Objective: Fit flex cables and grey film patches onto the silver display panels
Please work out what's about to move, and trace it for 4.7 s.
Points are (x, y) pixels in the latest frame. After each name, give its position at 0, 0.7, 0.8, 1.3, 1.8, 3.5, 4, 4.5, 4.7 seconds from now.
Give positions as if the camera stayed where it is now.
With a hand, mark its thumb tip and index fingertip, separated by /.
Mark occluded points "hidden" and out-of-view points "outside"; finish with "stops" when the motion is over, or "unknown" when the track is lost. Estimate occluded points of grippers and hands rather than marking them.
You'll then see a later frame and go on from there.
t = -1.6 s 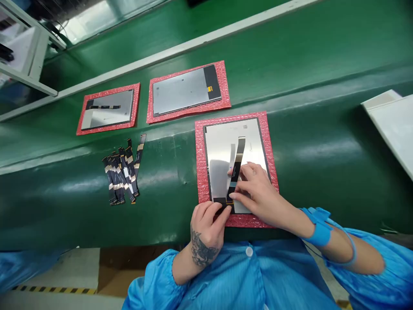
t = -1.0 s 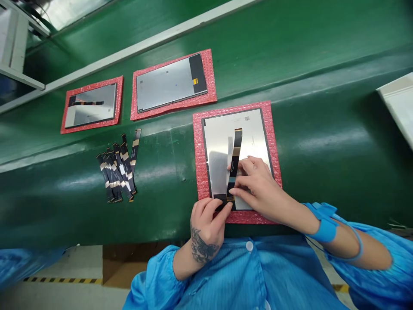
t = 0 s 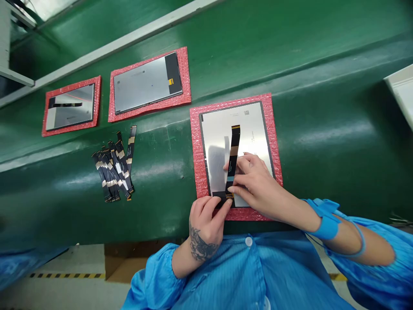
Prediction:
silver display panel on red bubble wrap: (236, 154) (236, 154) (236, 154) (236, 154) (236, 154) hidden (280, 155) (278, 148) (282, 145)
black flex cable: (233, 161) (235, 160) (236, 160) (273, 153) stops
silver display panel on red bubble wrap: (147, 84) (147, 84) (147, 84) (147, 84) (147, 84) hidden hidden (131, 169) (168, 192)
left hand: (220, 208)/(231, 201) (221, 210)/(230, 198) (221, 210)/(230, 198) (202, 209)/(198, 188) (208, 205)/(208, 180) unknown
right hand: (229, 184)/(233, 192) (231, 183)/(231, 191) (232, 184)/(232, 191) (267, 159)/(272, 148) (265, 174)/(260, 158) unknown

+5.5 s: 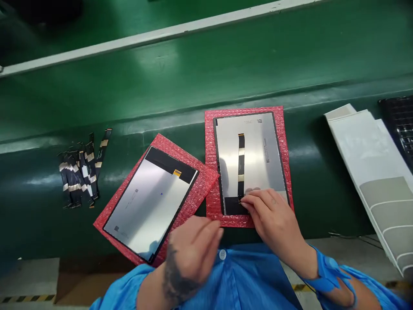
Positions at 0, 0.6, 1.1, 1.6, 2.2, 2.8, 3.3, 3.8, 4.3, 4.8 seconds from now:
black flex cable: (241, 166) (241, 166) (241, 166) (241, 166) (241, 166) (242, 167) (242, 167) (245, 173) (272, 182) (260, 168)
left hand: (212, 232)/(217, 228) (232, 210)/(241, 200) (238, 206)/(245, 202) (239, 201)/(245, 204) (237, 211)/(245, 204) (235, 213)/(245, 206) (231, 196)/(235, 181) (237, 195)/(239, 178) (240, 194)/(248, 190) (239, 193)/(246, 190)
right hand: (247, 201)/(242, 201) (254, 206)/(247, 199) (259, 208)/(252, 202) (261, 211)/(253, 203) (270, 205)/(261, 195) (239, 144)/(235, 136) (245, 148)/(242, 154) (240, 183)/(238, 154) (255, 190)/(251, 189) (247, 190)/(248, 197)

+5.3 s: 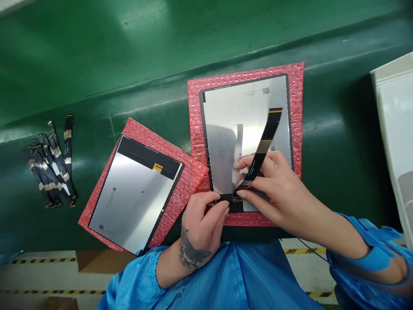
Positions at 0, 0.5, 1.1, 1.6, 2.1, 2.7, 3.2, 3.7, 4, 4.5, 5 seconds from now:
silver display panel on red bubble wrap: (245, 145) (245, 145) (245, 145) (245, 145) (245, 145) (245, 145) (245, 145) (245, 145) (245, 145) (245, 145) (248, 155)
black flex cable: (261, 152) (262, 158) (257, 160) (263, 162) (263, 162) (261, 159) (257, 157) (256, 158) (235, 155) (88, 41) (88, 41)
left hand: (224, 207)/(230, 202) (228, 203)/(232, 201) (227, 202)/(231, 203) (227, 203)/(230, 204) (231, 198)/(230, 199) (229, 195)/(230, 202) (222, 214)/(235, 204) (225, 216)/(237, 199) (225, 215)/(238, 198) (226, 214)/(238, 196) (205, 242)/(196, 198)
right hand: (242, 186)/(240, 193) (243, 186)/(239, 195) (243, 188)/(239, 192) (240, 191)/(234, 191) (242, 190)/(238, 191) (242, 189)/(237, 191) (242, 189)/(237, 190) (242, 189)/(239, 190) (244, 186)/(253, 194) (245, 178)/(246, 147) (273, 215)/(295, 191)

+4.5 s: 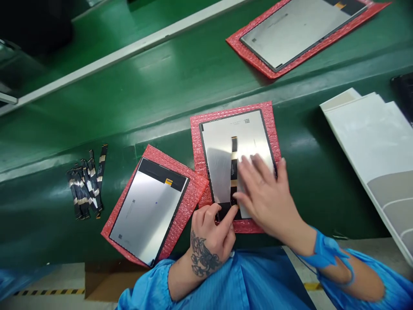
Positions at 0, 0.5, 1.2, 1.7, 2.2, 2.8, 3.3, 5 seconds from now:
silver display panel on red bubble wrap: (237, 164) (240, 171) (226, 186) (108, 102) (102, 74) outside stops
silver display panel on red bubble wrap: (149, 211) (149, 211) (149, 211) (149, 211) (149, 211) (151, 210) (164, 208) (200, 207)
silver display panel on red bubble wrap: (300, 28) (300, 28) (300, 28) (300, 28) (300, 28) (300, 28) (300, 28) (194, 124)
left hand: (226, 221)/(236, 204) (208, 241)/(200, 205) (211, 192)/(207, 186) (90, 97)/(96, 96) (79, 55)/(81, 57) (113, 218)/(113, 202) (143, 267)/(156, 257) (168, 83)/(170, 88)
right hand: (239, 188)/(237, 163) (268, 221)/(278, 196) (272, 224)/(266, 198) (256, 201)/(251, 186) (237, 182)/(236, 170) (190, 183)/(201, 167) (198, 176)/(204, 185) unknown

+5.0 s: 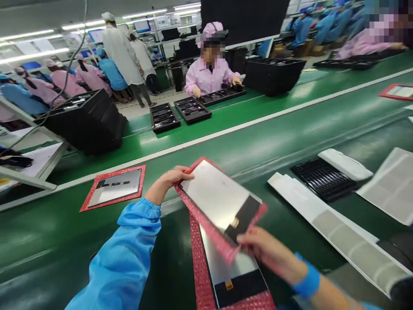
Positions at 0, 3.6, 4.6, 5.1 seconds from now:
silver display panel on red bubble wrap: (219, 201) (222, 237) stops
black tweezers: hidden (352, 308) (312, 203) (308, 199)
left hand: (197, 178)/(195, 178) (344, 271)/(322, 270) (305, 244)/(297, 218) (294, 225)/(287, 206)

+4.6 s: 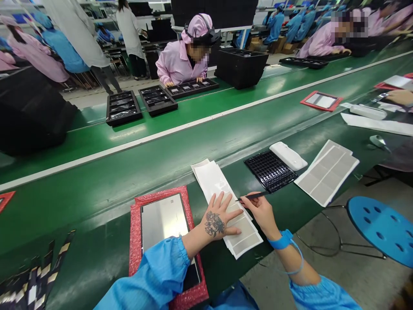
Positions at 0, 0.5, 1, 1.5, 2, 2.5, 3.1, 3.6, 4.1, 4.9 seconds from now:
black tweezers: (252, 195) (249, 192) (287, 251) (234, 282) outside outside (216, 283) (219, 279) stops
grey film patch: (232, 212) (232, 212) (233, 245) (177, 293) outside outside (162, 308) (175, 288) (177, 283) (177, 283)
left hand: (243, 235)/(242, 210) (236, 218)/(235, 199) (222, 193)/(227, 191) (173, 276)/(174, 281) (153, 296)/(162, 302) (144, 308)/(153, 309) (157, 306)/(155, 308) (164, 285)/(159, 299) (164, 287)/(163, 296) (165, 287)/(164, 298)
right hand: (243, 197)/(247, 196) (239, 193)/(244, 194) (257, 247)/(261, 239) (214, 284)/(221, 271) outside/(209, 302) outside (201, 290)/(208, 279) (204, 281)/(207, 274) (205, 282)/(209, 277) (204, 282)/(211, 276)

